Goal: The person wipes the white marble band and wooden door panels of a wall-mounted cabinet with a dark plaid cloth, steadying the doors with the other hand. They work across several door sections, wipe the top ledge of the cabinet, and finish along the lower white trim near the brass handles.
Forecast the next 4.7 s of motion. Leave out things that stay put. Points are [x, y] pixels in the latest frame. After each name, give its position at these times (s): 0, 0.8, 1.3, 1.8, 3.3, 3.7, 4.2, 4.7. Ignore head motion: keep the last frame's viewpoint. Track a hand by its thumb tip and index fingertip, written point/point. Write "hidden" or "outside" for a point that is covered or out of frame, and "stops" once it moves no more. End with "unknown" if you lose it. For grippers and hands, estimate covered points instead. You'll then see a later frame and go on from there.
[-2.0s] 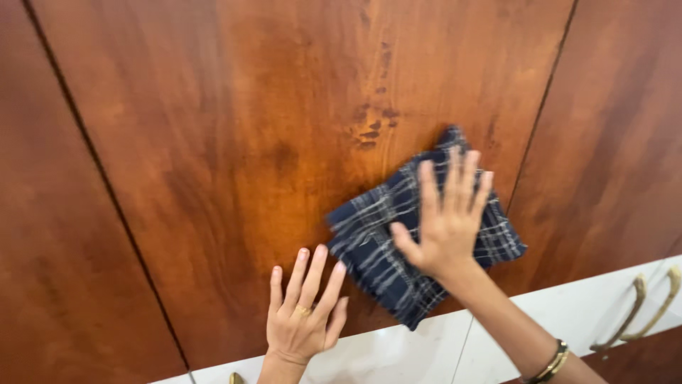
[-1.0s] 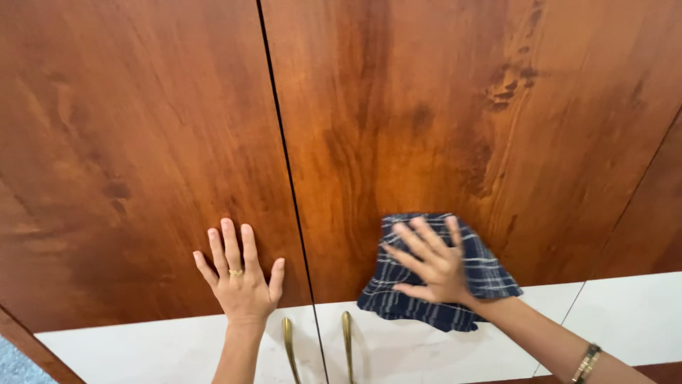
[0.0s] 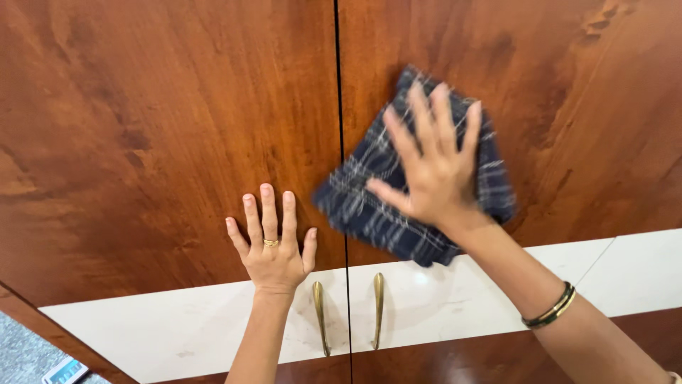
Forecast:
dark plaid cloth: [421, 176] [492, 161] [548, 188] [553, 258] [585, 237] [492, 262] [458, 213] [439, 244]
left hand: [311, 224]/[287, 191] [304, 224]/[279, 193] [332, 217]/[298, 190] [483, 215]/[477, 176] [478, 212]/[470, 179] [447, 245]/[463, 201] [344, 280]/[303, 221] [337, 291]/[302, 225]
right hand: [367, 190]/[388, 128] [434, 164]/[467, 105] [498, 196]/[515, 144] [509, 264]/[508, 232] [547, 232]/[590, 191] [457, 259]/[454, 229] [420, 210]/[443, 164] [401, 243]/[416, 200]

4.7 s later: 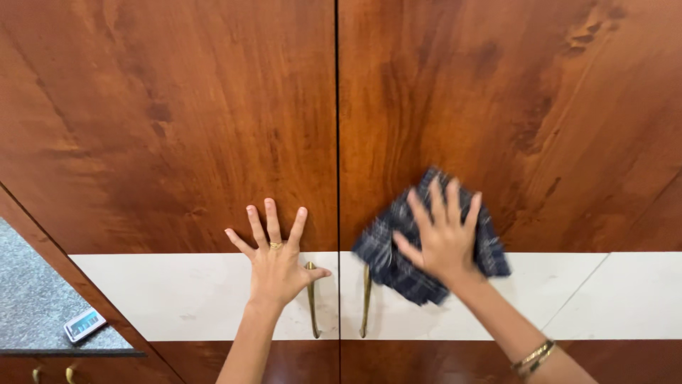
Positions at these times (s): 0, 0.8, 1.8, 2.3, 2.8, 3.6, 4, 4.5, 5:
dark plaid cloth: [429, 240] [365, 275] [366, 300] [351, 291] [345, 363] [337, 312] [348, 354] [337, 328] [344, 340]
left hand: [329, 275]/[303, 209] [316, 287]/[308, 215] [326, 285]/[305, 223] [321, 272]/[305, 232] [323, 270]/[314, 238] stops
right hand: [394, 236]/[411, 196] [338, 273]/[344, 238] [339, 308]/[346, 274] [335, 289]/[339, 257] [339, 368]/[346, 335] [333, 299]/[341, 276] [331, 366]/[336, 334] [332, 318]/[343, 289] [343, 333]/[344, 308]

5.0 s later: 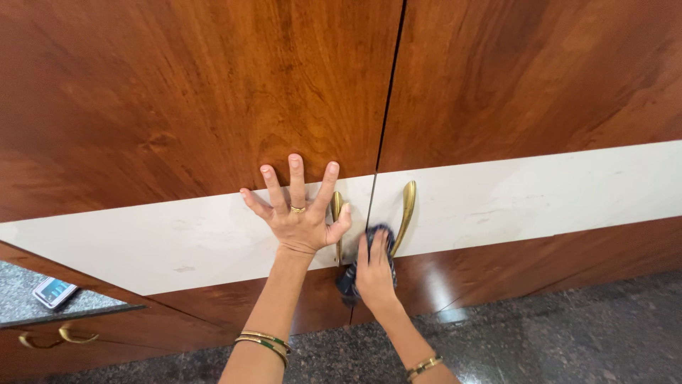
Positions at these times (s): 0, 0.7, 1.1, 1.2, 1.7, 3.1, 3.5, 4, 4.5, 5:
dark plaid cloth: [368, 265] [445, 222] [411, 258] [407, 258] [416, 237] [407, 226] [379, 260] [395, 226] [396, 294] [449, 231]
right hand: [364, 257]/[364, 232] [403, 221]/[424, 193] [378, 266]/[380, 244] [385, 274]/[381, 247] [391, 205]/[418, 183] [397, 208]/[422, 194] [382, 241]/[412, 235] [391, 209]/[427, 193] [404, 277]/[427, 249] [436, 232]/[417, 214]

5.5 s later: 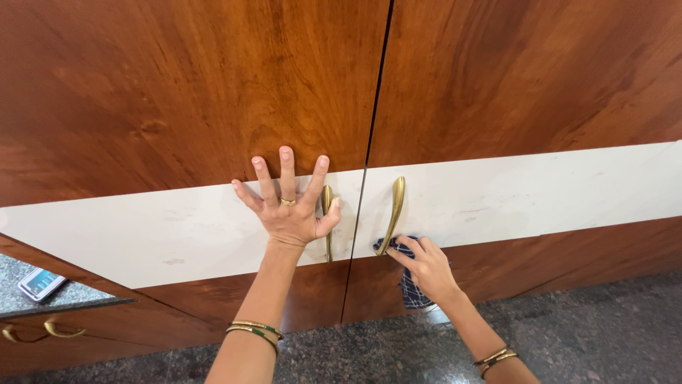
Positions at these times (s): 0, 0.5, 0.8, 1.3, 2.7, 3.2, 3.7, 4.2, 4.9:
dark plaid cloth: [411, 269] [452, 221] [437, 195] [490, 189] [564, 220] [554, 185] [533, 169] [512, 168] [447, 207]
left hand: [336, 195]/[325, 157] [334, 195]/[324, 158] [334, 196]/[323, 160] [325, 195]/[314, 160] [440, 215]/[467, 179] [441, 214]/[462, 172] [399, 214]/[322, 176] [388, 229]/[326, 179] [387, 235]/[334, 180]
right hand: [416, 263]/[391, 248] [458, 207]/[475, 209] [402, 198]/[411, 170] [449, 182]/[492, 155] [553, 212]/[597, 190] [500, 197]/[517, 170] [486, 170]/[484, 151] [459, 172]/[450, 151] [413, 214]/[389, 205]

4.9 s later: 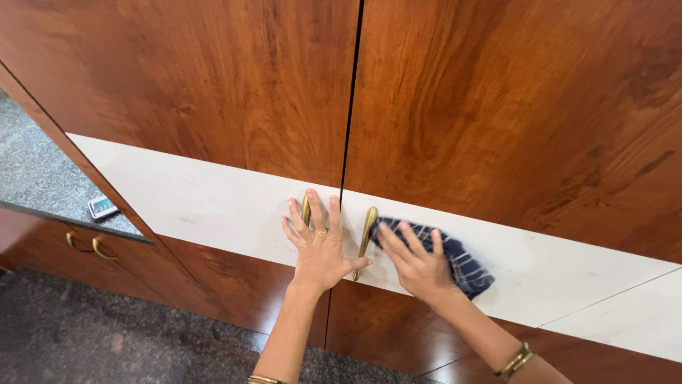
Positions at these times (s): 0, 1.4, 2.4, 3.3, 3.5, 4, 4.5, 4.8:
dark plaid cloth: [435, 258] [568, 286] [582, 319] [607, 307] [553, 317] [492, 294] [448, 272] [435, 295]
left hand: [369, 264]/[331, 197] [373, 265]/[363, 216] [414, 303]/[426, 251] [410, 296]/[424, 254] [379, 272]/[357, 235] [363, 266]/[307, 203] [364, 267]/[312, 209] [366, 267]/[316, 210]
right hand: [401, 255]/[380, 238] [528, 273]/[514, 259] [538, 316]/[532, 296] [559, 287]/[572, 262] [541, 315]/[503, 297] [460, 287]/[453, 268] [422, 265]/[410, 245] [403, 287]/[382, 276]

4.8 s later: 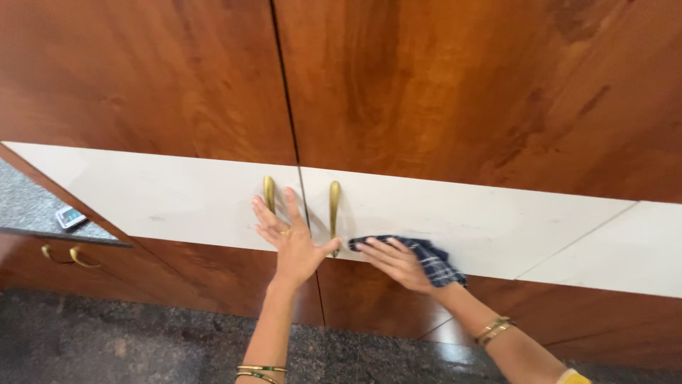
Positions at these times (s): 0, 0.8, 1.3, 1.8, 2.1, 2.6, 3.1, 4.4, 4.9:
dark plaid cloth: [413, 258] [404, 246] [425, 256] [475, 269] [517, 252] [584, 255] [495, 278] [390, 271] [355, 281]
left hand: [343, 239]/[284, 189] [346, 242]/[289, 193] [347, 241]/[289, 193] [341, 247]/[290, 223] [378, 270]/[370, 250] [388, 274]/[369, 245] [361, 285]/[349, 253] [274, 311]/[273, 280] [285, 313]/[289, 286]
right hand: [383, 255]/[360, 247] [372, 243]/[356, 236] [409, 250]/[382, 252] [466, 263]/[430, 263] [498, 247]/[470, 239] [552, 257]/[533, 243] [487, 278]/[453, 273] [376, 279]/[357, 268] [352, 273]/[328, 260]

